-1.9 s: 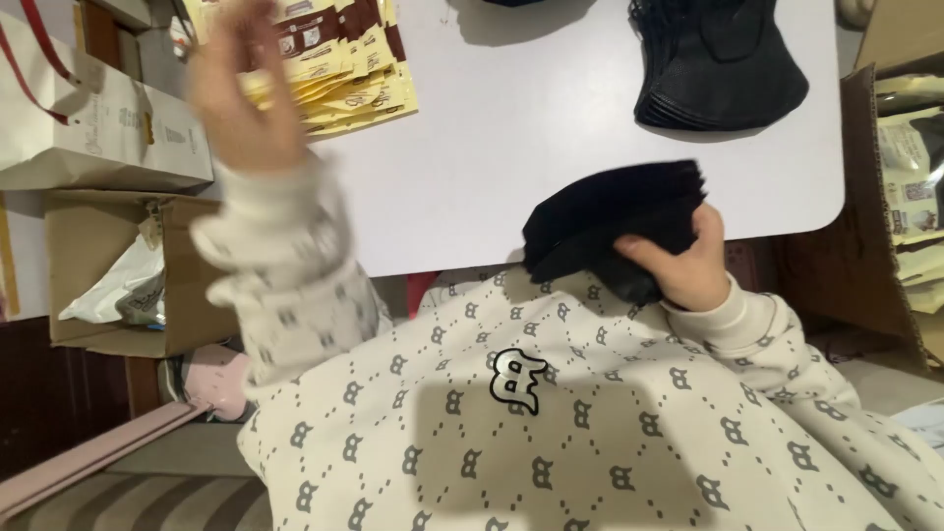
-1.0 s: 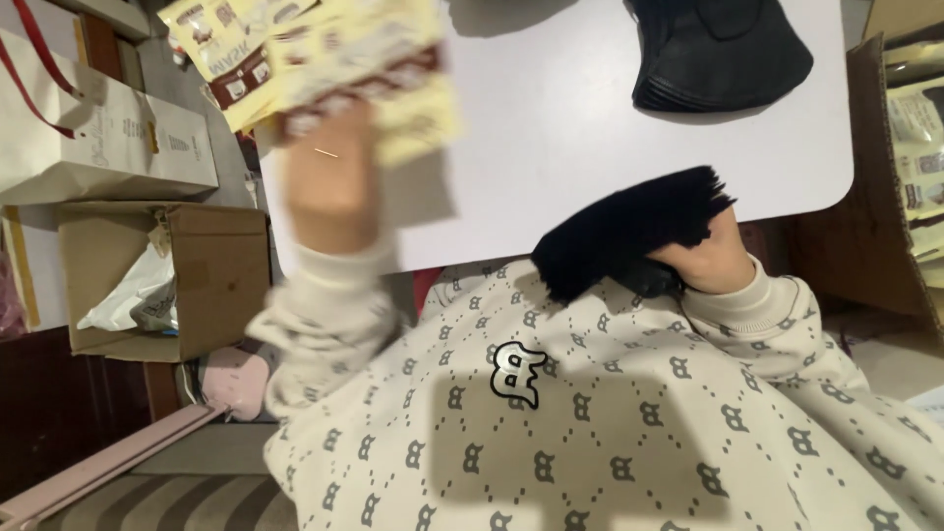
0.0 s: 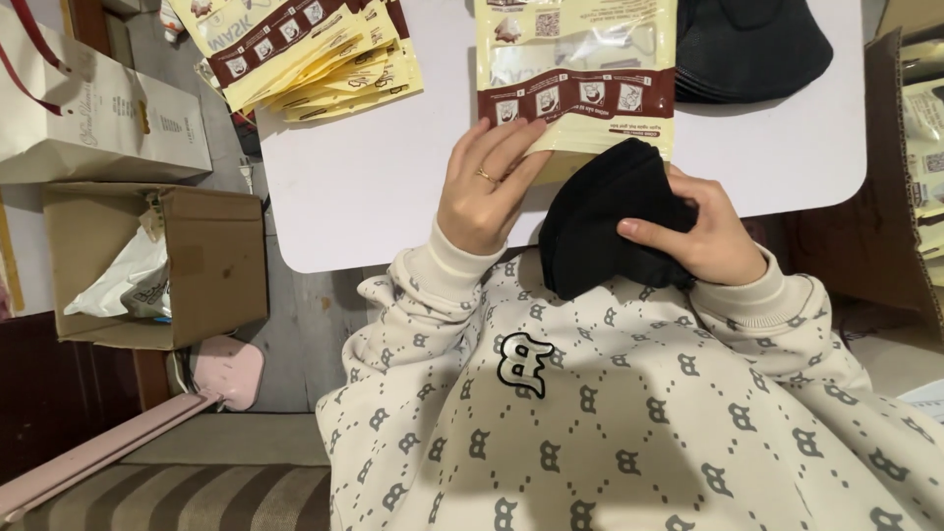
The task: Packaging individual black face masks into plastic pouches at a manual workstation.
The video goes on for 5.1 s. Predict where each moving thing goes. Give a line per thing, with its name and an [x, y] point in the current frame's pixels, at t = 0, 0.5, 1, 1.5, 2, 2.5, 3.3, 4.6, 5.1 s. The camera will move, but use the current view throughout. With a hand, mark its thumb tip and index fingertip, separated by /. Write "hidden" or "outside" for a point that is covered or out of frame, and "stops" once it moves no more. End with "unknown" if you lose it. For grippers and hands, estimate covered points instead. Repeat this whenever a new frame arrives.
stack of black face masks: [612, 221] [608, 237] [627, 218] [621, 232] [619, 214] [636, 175] [685, 131] [579, 145] [620, 131]
yellow and brown plastic mask pouch: [575, 66] [576, 79] [562, 91] [570, 108] [531, 106] [513, 100] [527, 108] [579, 135] [634, 125]
left hand: [540, 167]/[551, 152] [574, 190]/[591, 177] [536, 247]/[579, 204] [582, 212]/[563, 147] [561, 185]/[544, 149] [564, 179]/[521, 125] [592, 185]/[563, 131] [617, 208]/[597, 154] [538, 190]/[539, 184]
right hand: [618, 229]/[619, 206] [594, 237]/[600, 208] [627, 193]/[639, 166] [602, 225]/[618, 184] [644, 185]/[702, 110] [708, 155]/[802, 82] [633, 191]/[690, 130] [656, 180]/[678, 181] [694, 154]/[694, 150]

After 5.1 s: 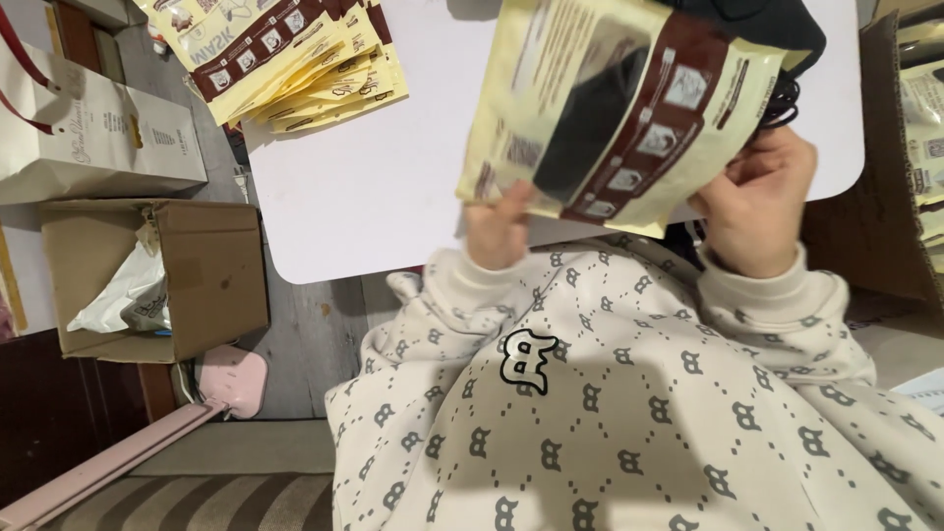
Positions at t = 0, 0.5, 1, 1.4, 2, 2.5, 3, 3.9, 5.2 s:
stack of black face masks: [605, 121] [563, 202] [565, 208] [579, 227] [618, 187] [594, 238] [583, 230] [578, 242] hidden
yellow and brown plastic mask pouch: [619, 115] [583, 198] [593, 205] [609, 224] [674, 127] [597, 203] [586, 192] [576, 213] hidden
left hand: [525, 185]/[527, 179] [556, 224]/[568, 151] [561, 227]/[578, 157] [576, 247]/[607, 174] [527, 189]/[542, 103] [586, 186]/[584, 146] [551, 153]/[554, 147] [574, 180]/[567, 167] [483, 122]/[544, 129]
right hand: [679, 142]/[680, 138] [664, 199]/[693, 226] [677, 202]/[675, 218] [789, 220]/[651, 226] [756, 140]/[759, 94] [670, 159]/[662, 170] [647, 119]/[633, 154] [604, 168]/[607, 161] unknown

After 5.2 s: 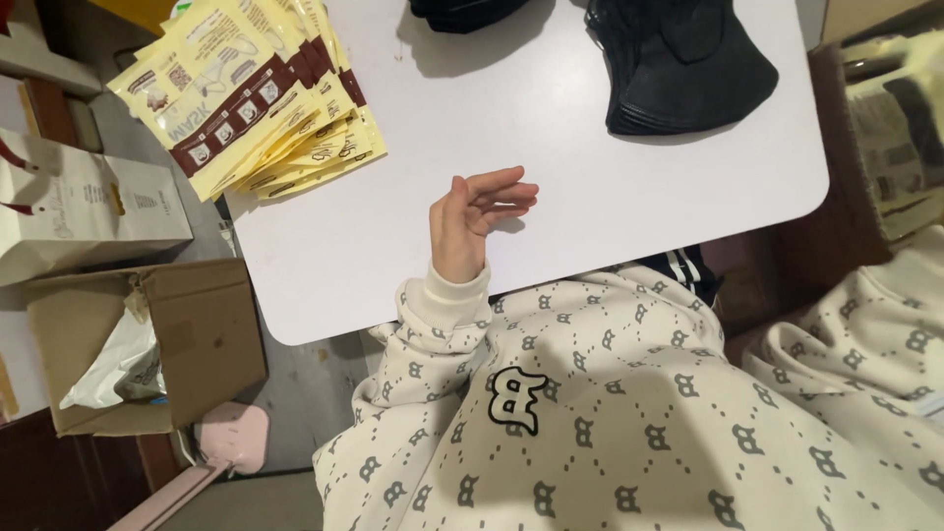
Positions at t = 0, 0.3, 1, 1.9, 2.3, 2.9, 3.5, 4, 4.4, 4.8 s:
stack of black face masks: hidden [922, 100] hidden outside stops
yellow and brown plastic mask pouch: hidden [906, 123] [935, 122] stops
black face mask: [693, 74] [693, 74] [693, 74] [711, 76] [576, 179] [529, 182] [533, 186] [543, 195] stops
black face mask: hidden hidden hidden hidden [679, 87] [679, 87] [679, 87] [679, 87] [679, 87] [662, 97]
left hand: [457, 178]/[518, 177] [464, 184]/[522, 180] [505, 191]/[534, 183] [508, 189]/[537, 180] [555, 207]/[569, 200] [495, 179]/[513, 159] [500, 181]/[521, 164] [511, 188]/[533, 189] [506, 191]/[522, 175] [516, 191]/[536, 197]

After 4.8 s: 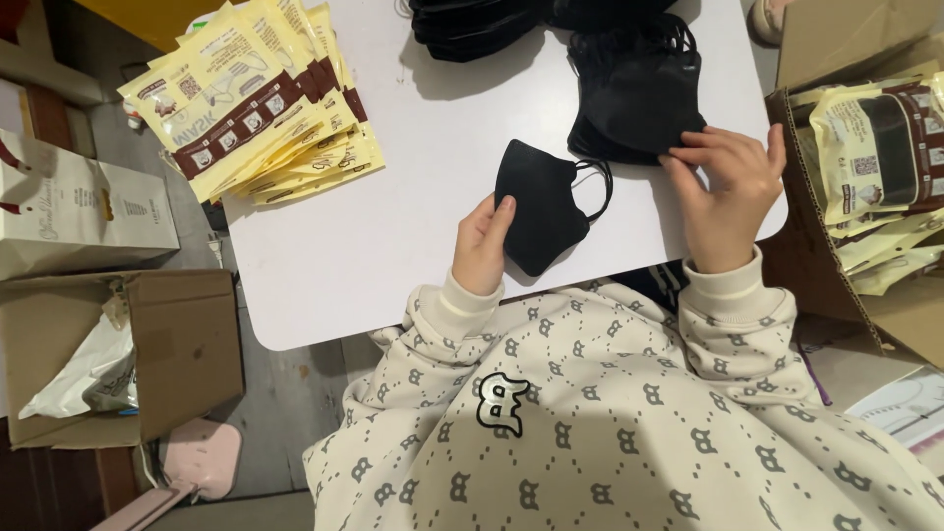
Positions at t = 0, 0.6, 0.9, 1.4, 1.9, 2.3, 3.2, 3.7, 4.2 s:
black face mask: [538, 204] [519, 217] hidden hidden hidden hidden hidden hidden hidden
black face mask: [643, 106] [557, 185] [539, 189] [527, 195] [522, 197] [537, 191] hidden hidden hidden
black face mask: hidden [642, 112] [642, 112] [642, 112] [642, 112] [654, 132] [538, 187] [514, 191] [523, 195]
black face mask: hidden hidden hidden hidden hidden hidden [625, 126] [625, 126] [638, 105]
left hand: [510, 199]/[528, 206] [505, 205]/[521, 184] [500, 209]/[521, 188] [500, 198]/[510, 170] [488, 195]/[500, 170] [502, 202]/[510, 176] [505, 201]/[518, 174] [479, 193]/[484, 166] [486, 195]/[493, 168]
right hand: [665, 152]/[672, 160] [562, 233]/[555, 229] [518, 259]/[511, 240] [571, 263]/[561, 217] [668, 153]/[663, 129] [659, 189]/[657, 201] [550, 256]/[516, 247] [621, 178]/[625, 141] [637, 164]/[639, 133]

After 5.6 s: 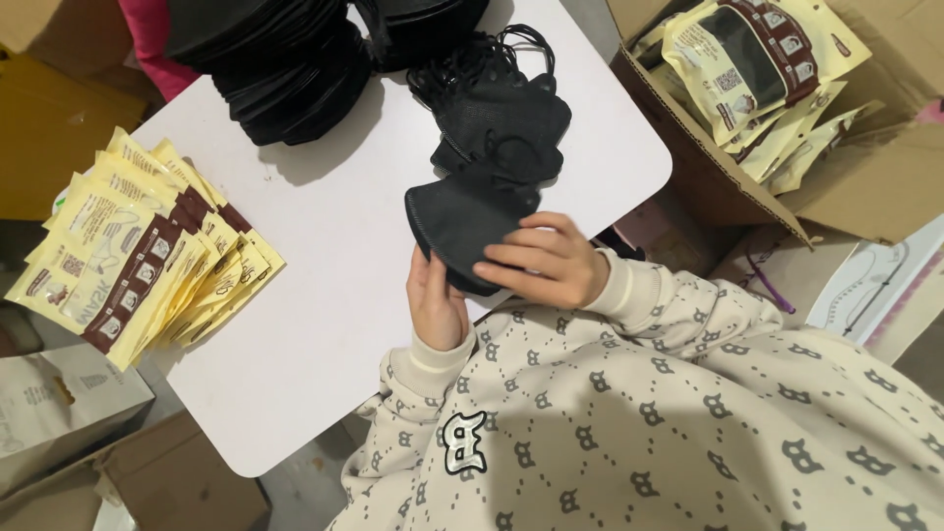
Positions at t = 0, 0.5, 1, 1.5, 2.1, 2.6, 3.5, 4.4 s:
black face mask: [465, 221] [452, 229] [461, 232] [471, 243] [454, 243] [445, 244] [448, 243] hidden
black face mask: [504, 125] [504, 125] [504, 125] [504, 125] [504, 125] [504, 125] [518, 105] [443, 239]
left hand: [431, 247]/[433, 218] [412, 254]/[423, 224] [420, 250]/[428, 219] [429, 246]/[425, 218] [412, 254]/[413, 222] [406, 254]/[405, 221] [411, 254]/[408, 222] [404, 257]/[412, 224]
right hand: [505, 284]/[481, 270] [478, 285]/[454, 276] [490, 317]/[459, 280] [529, 173]/[518, 152] [528, 182]/[523, 159] [541, 168]/[534, 158] [556, 155]/[551, 143] [464, 303]/[441, 293]

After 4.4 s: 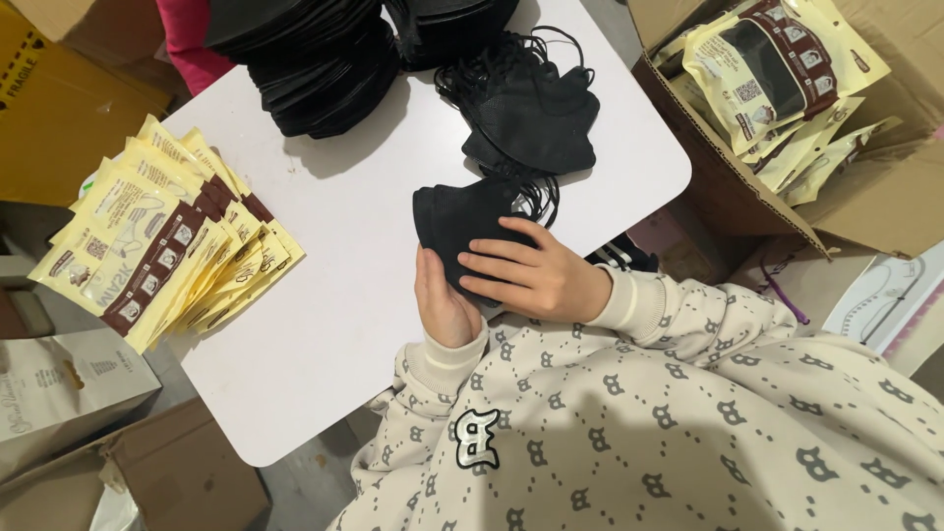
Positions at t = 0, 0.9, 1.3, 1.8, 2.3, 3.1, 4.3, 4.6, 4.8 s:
black face mask: [465, 232] [477, 243] [467, 240] [459, 241] [451, 252] hidden hidden hidden hidden
black face mask: [535, 125] [535, 125] [535, 125] [524, 125] [502, 195] [455, 239] stops
right hand: [483, 295]/[460, 284] [506, 290]/[481, 203] [541, 179]/[533, 141] [562, 164]/[541, 148] [518, 247]/[499, 246] [479, 289]/[452, 282] [542, 180]/[526, 164] [540, 183]/[539, 174] [551, 174]/[538, 166]

